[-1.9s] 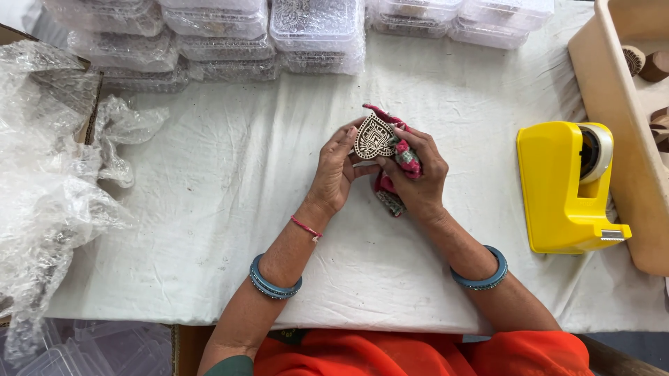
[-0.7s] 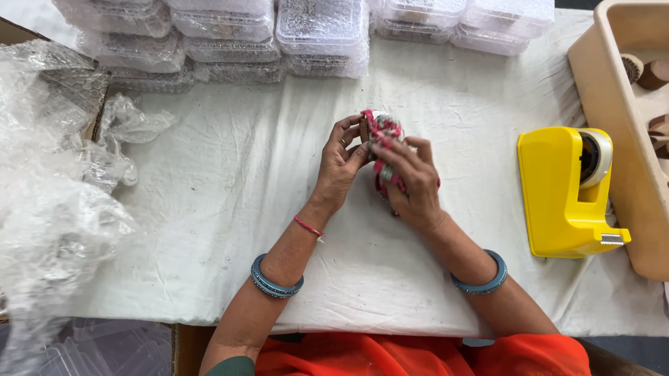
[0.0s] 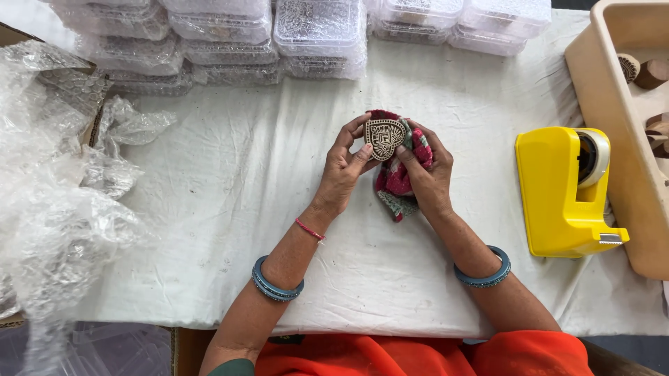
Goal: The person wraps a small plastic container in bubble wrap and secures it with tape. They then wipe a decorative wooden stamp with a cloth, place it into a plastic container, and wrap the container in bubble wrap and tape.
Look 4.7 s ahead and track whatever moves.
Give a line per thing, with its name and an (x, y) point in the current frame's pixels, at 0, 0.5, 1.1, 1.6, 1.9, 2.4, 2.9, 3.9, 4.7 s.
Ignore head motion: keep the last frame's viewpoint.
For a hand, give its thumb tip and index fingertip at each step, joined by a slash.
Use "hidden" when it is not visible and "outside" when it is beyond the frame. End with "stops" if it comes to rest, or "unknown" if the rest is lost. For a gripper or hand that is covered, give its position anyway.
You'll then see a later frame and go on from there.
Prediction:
carved leaf-shaped wooden stamp: (384, 138) (373, 132) (364, 128) (371, 130) (362, 128) (383, 140) (387, 155) (374, 138) (329, 127)
pink and green patterned cloth: (401, 172) (396, 175) (393, 179) (397, 163) (387, 166) (404, 173) (409, 164) (396, 177) (365, 210)
left hand: (370, 145)/(367, 114) (364, 144)/(357, 118) (357, 141)/(349, 114) (363, 142)/(355, 111) (356, 139)/(350, 108) (376, 148)/(373, 126) (385, 170)/(387, 127) (368, 142)/(370, 121) (349, 133)/(332, 124)
right hand: (398, 149)/(406, 124) (391, 156)/(395, 138) (390, 170)/(388, 153) (398, 159)/(395, 137) (396, 176)/(386, 166) (394, 149)/(399, 131) (413, 142)/(413, 125) (398, 159)/(395, 125) (349, 236)/(342, 196)

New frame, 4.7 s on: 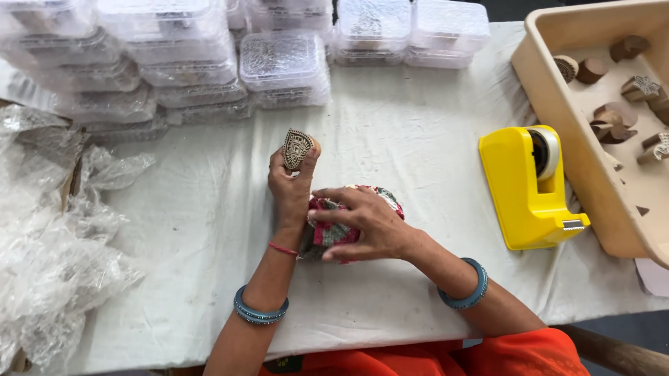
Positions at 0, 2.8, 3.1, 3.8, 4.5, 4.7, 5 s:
carved leaf-shaped wooden stamp: (298, 148) (448, 143) (448, 135) stops
pink and green patterned cloth: (345, 223) (357, 226) (357, 226) (414, 171) (344, 150) (377, 167) (339, 200)
clear hinged plastic container: hidden hidden hidden (325, 165) (321, 164) (316, 147) (344, 185)
right hand: (328, 251)/(317, 213) (430, 156)/(460, 131) (427, 152)/(453, 122) (426, 169)/(426, 148) (363, 148)/(361, 134) (402, 155)/(408, 124) (363, 212)/(348, 155)

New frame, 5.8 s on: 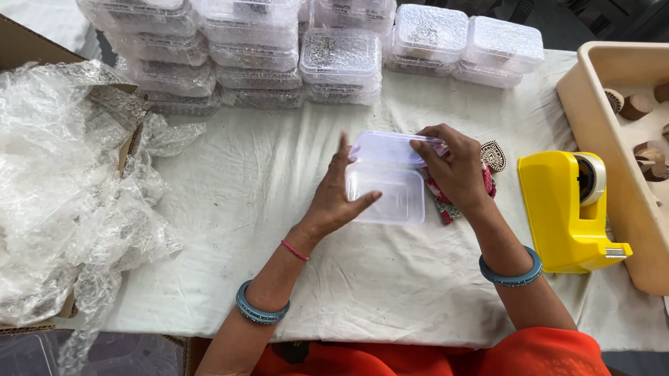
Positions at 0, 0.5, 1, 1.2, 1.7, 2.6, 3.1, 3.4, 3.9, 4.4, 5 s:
pink and green patterned cloth: (447, 196) (447, 196) (408, 140) (382, 129) (399, 150) (368, 203) (352, 214) (358, 197) (374, 203) (365, 222) (373, 209)
clear hinged plastic container: (387, 183) (370, 175) (377, 188) (369, 198) (372, 185) (373, 169) (371, 170) (371, 164) (389, 174) (386, 168) (369, 168)
left hand: (379, 201)/(347, 134) (359, 184)/(350, 131) (350, 190)/(353, 131) (350, 191)/(344, 130) (341, 184)/(330, 125) (340, 158)/(348, 170) (330, 154)/(347, 166) (329, 154)/(342, 165) (355, 173)/(359, 167) (341, 168)/(357, 158) (340, 160)/(350, 162)
right hand: (413, 142)/(418, 135) (438, 168)/(447, 130) (413, 162)/(407, 134) (366, 160)/(365, 135) (407, 185)/(396, 174) (384, 198)/(377, 173) (370, 228)/(350, 210) (372, 208)/(356, 181) (375, 211)/(374, 198) (364, 200)/(352, 192) (381, 202)/(379, 171)

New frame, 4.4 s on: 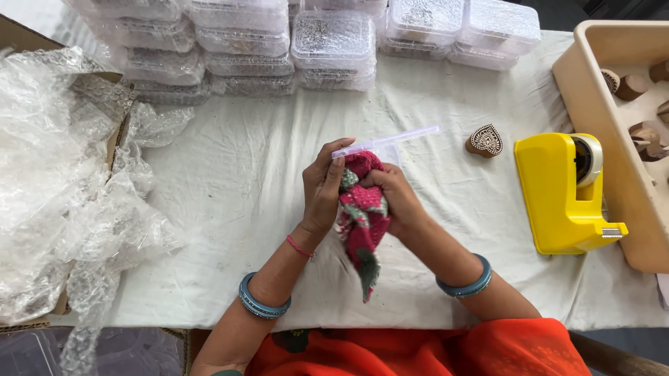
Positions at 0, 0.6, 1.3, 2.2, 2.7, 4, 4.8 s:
carved leaf-shaped wooden stamp: (484, 141) (484, 141) (484, 141) (485, 140) (418, 156) (378, 160) (379, 160)
pink and green patterned cloth: (362, 209) (371, 196) (362, 223) (473, 219) stops
clear hinged plastic container: (382, 155) (364, 155) (359, 150) (386, 137) (384, 141) (383, 159) (382, 158)
left hand: (336, 154)/(352, 145) (335, 147)/(346, 149) (315, 145)/(331, 149) (349, 112)/(356, 113) (349, 117)/(354, 109) (354, 129)/(360, 132) (373, 199)/(367, 135)
right hand: (359, 188)/(347, 180) (376, 190)/(375, 158) (373, 222)/(361, 223) (479, 154)/(481, 120) (419, 169)/(413, 136) (415, 148)/(412, 134) (409, 187)/(405, 137)

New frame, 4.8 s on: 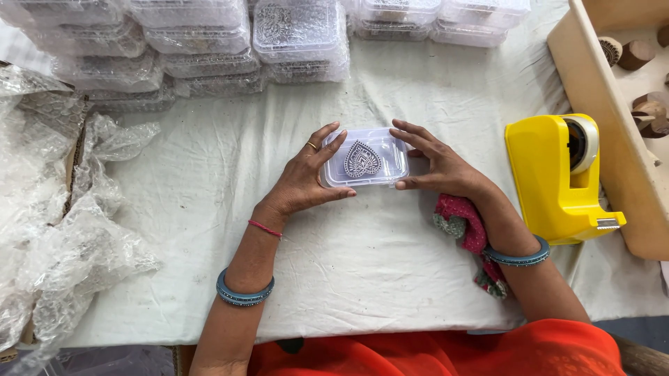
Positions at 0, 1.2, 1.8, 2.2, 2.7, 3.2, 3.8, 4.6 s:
carved leaf-shaped wooden stamp: (362, 160) (363, 159) (377, 138) (373, 135) (361, 142) stops
clear hinged plastic container: (364, 158) (367, 158) (381, 136) (379, 134) (366, 140) stops
sheet of bubble wrap: hidden hidden hidden hidden (81, 277) (81, 277) (69, 265) (221, 184)
left hand: (357, 201)/(348, 133) (354, 198)/(344, 128) (353, 182)/(333, 114) (351, 184)/(345, 128) (339, 172)/(327, 124) (337, 205)/(327, 175) (26, 321)/(18, 300) (68, 227)/(52, 200)
right hand: (394, 187)/(388, 132) (395, 190)/(395, 134) (398, 174)/(415, 110) (398, 172)/(409, 110) (389, 174)/(396, 120) (391, 157)/(407, 112) (307, 180)/(296, 153) (237, 172)/(238, 171)

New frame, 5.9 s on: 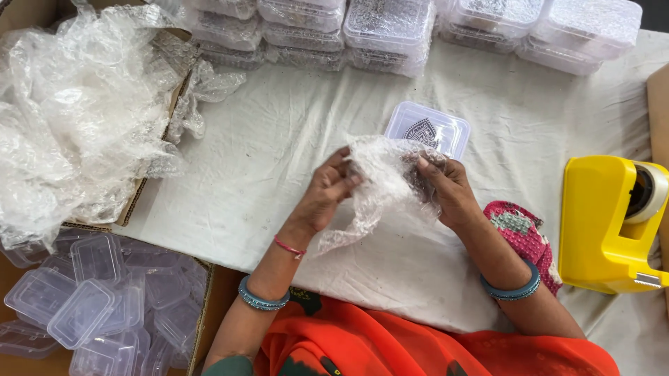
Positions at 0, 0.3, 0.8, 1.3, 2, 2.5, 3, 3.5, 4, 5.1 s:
sheet of bubble wrap: (382, 183) (379, 187) (390, 175) (373, 199) (396, 190) (412, 187) (412, 202) (417, 213) (427, 207) (420, 135)
left hand: (363, 183)/(360, 157) (337, 166)/(336, 137) (335, 175)/(336, 173) (340, 172)/(354, 159) (349, 174)/(349, 136) (344, 168)/(352, 155) (356, 190)/(359, 150) (372, 243)/(378, 229) (384, 249)/(389, 194) (379, 75)/(370, 80)
right hand: (423, 164)/(413, 164) (433, 158)/(426, 166) (468, 146)/(460, 141) (417, 208)/(420, 146) (467, 158)/(468, 155) (474, 194)/(480, 174) (481, 215)/(484, 184) (488, 225)/(470, 202) (484, 238)/(478, 224) (498, 116)/(499, 128)

